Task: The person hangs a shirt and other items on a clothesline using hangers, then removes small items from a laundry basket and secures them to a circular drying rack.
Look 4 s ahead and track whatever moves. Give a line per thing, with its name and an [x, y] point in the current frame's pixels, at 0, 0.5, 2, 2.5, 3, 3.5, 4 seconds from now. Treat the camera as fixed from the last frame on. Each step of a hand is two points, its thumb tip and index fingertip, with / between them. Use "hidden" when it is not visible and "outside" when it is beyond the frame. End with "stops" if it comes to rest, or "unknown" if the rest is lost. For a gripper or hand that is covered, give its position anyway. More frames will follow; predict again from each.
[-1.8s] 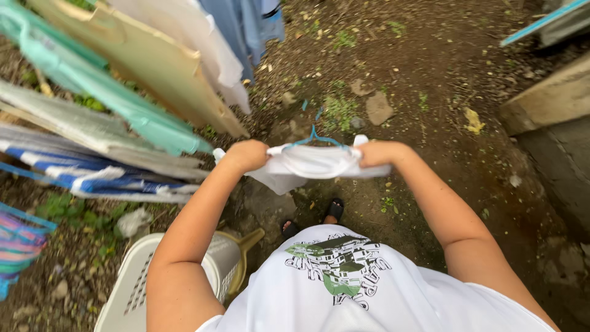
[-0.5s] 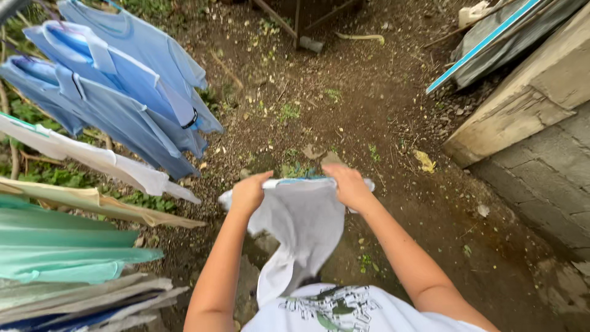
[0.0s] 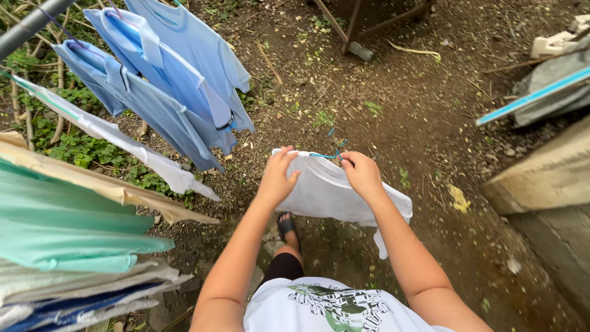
white T-shirt: [327, 192] [304, 108] outside stops
blue wire hanger: [330, 156] [280, 57] outside hidden hidden hidden hidden
left hand: [298, 174]/[296, 154] [291, 84]/[290, 74] [178, 20]/[160, 5] [204, 220]/[197, 217] outside outside outside
right hand: [345, 161]/[342, 157] [289, 76]/[286, 67] outside [210, 172]/[203, 177] outside outside outside

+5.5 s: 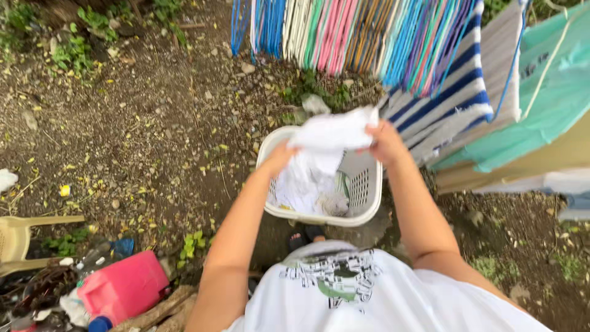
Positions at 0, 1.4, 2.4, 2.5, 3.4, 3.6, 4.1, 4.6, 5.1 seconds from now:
white T-shirt with red print: [332, 134] [329, 134] [329, 148] [329, 148] [348, 164] [351, 160] [374, 133] [378, 131] [363, 133]
blue wire hanger: hidden hidden hidden hidden hidden hidden [453, 38] [456, 39] [460, 103]
left hand: [301, 150]/[300, 141] [275, 92]/[273, 93] [259, 113]/[259, 109] [263, 109]/[260, 111] [289, 125]/[291, 126] [314, 130]/[322, 127] [398, 97]/[405, 92] [405, 96]/[411, 89] [381, 99]/[387, 96]
right hand: [369, 130]/[360, 126] [404, 126]/[395, 118] [402, 140]/[403, 136] [407, 146]/[407, 136] [425, 159]/[425, 153] [422, 158]/[420, 155] [437, 102]/[443, 87] [439, 90]/[440, 65] [425, 142]/[430, 117]

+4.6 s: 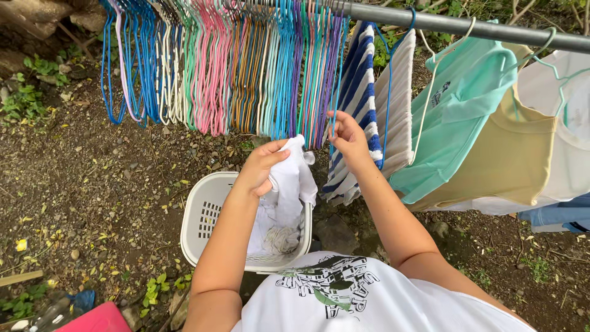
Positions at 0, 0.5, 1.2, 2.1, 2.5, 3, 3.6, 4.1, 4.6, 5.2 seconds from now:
white T-shirt with red print: [291, 175] [282, 177] [264, 198] [255, 219] [267, 221] [261, 212] [247, 212] [261, 198] [225, 229] [283, 215]
blue wire hanger: [337, 88] [348, 153] [327, 205] [328, 191] [311, 181] [264, 173] [221, 177] [225, 191] [215, 201] [312, 175]
left hand: [288, 152]/[297, 143] [276, 151]/[283, 146] [250, 177]/[254, 167] [243, 202]/[268, 194] [283, 193]/[299, 174] [266, 188]/[257, 183] [207, 180]/[204, 189] [211, 192]/[215, 191] [203, 197]/[209, 198] [214, 181]/[179, 144]
right hand: [331, 138]/[330, 113] [323, 192]/[326, 166] [338, 205]/[345, 209] [338, 185]/[351, 189] [297, 182]/[308, 169] [278, 189]/[275, 177] [309, 160]/[306, 155] [316, 151]/[318, 144] [292, 188]/[286, 181] [381, 210]/[379, 212]

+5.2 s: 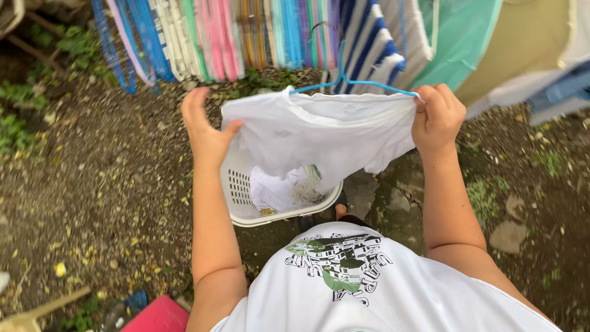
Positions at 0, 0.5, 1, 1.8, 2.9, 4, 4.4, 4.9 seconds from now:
white T-shirt with red print: [323, 131] [437, 99] [574, 207] [537, 204] [508, 193] [518, 200] [521, 186] [509, 188]
blue wire hanger: [343, 81] outside [577, 171] [533, 150] [527, 156] [545, 163] [566, 144] [537, 150]
left hand: [245, 121]/[203, 91] [413, 155]/[411, 147] [519, 176]/[530, 153] [494, 146]/[475, 143] [484, 148]/[476, 141] [460, 160]/[465, 141] [473, 141]/[463, 138] [465, 139]/[455, 133]
right hand: [419, 93]/[418, 93] [580, 155]/[569, 152] outside outside outside outside outside outside

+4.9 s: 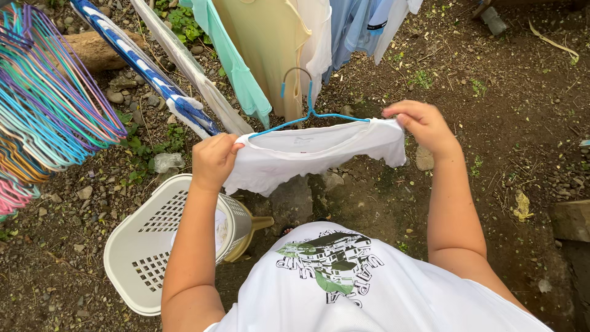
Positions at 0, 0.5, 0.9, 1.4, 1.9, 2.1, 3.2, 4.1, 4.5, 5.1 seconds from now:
white T-shirt with red print: [313, 155] [363, 169] [392, 192] [395, 203] [489, 92] [398, 152] [428, 108] [487, 126] [509, 35] outside
blue wire hanger: [311, 114] [381, 136] [417, 188] [411, 190] [458, 148] [402, 154] [409, 158] [541, 88] outside outside
left hand: [245, 141]/[236, 141] [305, 169]/[305, 158] [347, 158]/[357, 159] [344, 162]/[340, 164] [403, 83]/[416, 61] [357, 141]/[361, 137] [367, 121]/[373, 112] [425, 70]/[426, 64] [464, 38]/[466, 36] outside
right hand: [397, 120]/[388, 114] [416, 153]/[419, 150] [447, 226]/[436, 224] [443, 232]/[421, 212] [514, 134]/[513, 131] [427, 184]/[424, 187] [438, 181]/[432, 174] [542, 116]/[542, 116] [550, 30]/[545, 29] outside

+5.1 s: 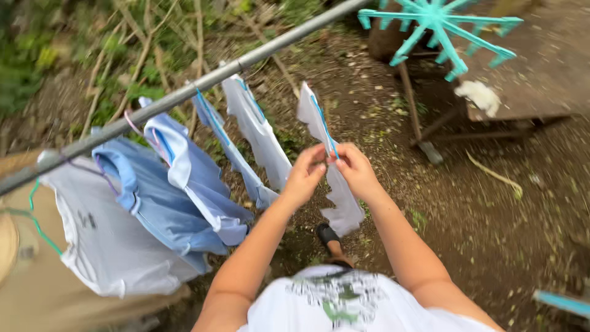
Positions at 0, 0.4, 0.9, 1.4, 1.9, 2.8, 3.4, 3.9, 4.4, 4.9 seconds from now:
white T-shirt with red print: [334, 175] [288, 100] [279, 94] [294, 100] hidden hidden hidden hidden hidden hidden
blue wire hanger: [327, 136] [298, 74] [288, 78] [288, 69] hidden hidden hidden hidden hidden hidden
left hand: [324, 169]/[324, 148] [310, 110]/[301, 89] [300, 107]/[291, 92] [231, 182]/[223, 171] outside outside outside outside outside outside
right hand: [338, 164]/[332, 156] [307, 112]/[303, 105] [296, 111]/[292, 101] [253, 192]/[239, 186] outside outside outside outside outside outside

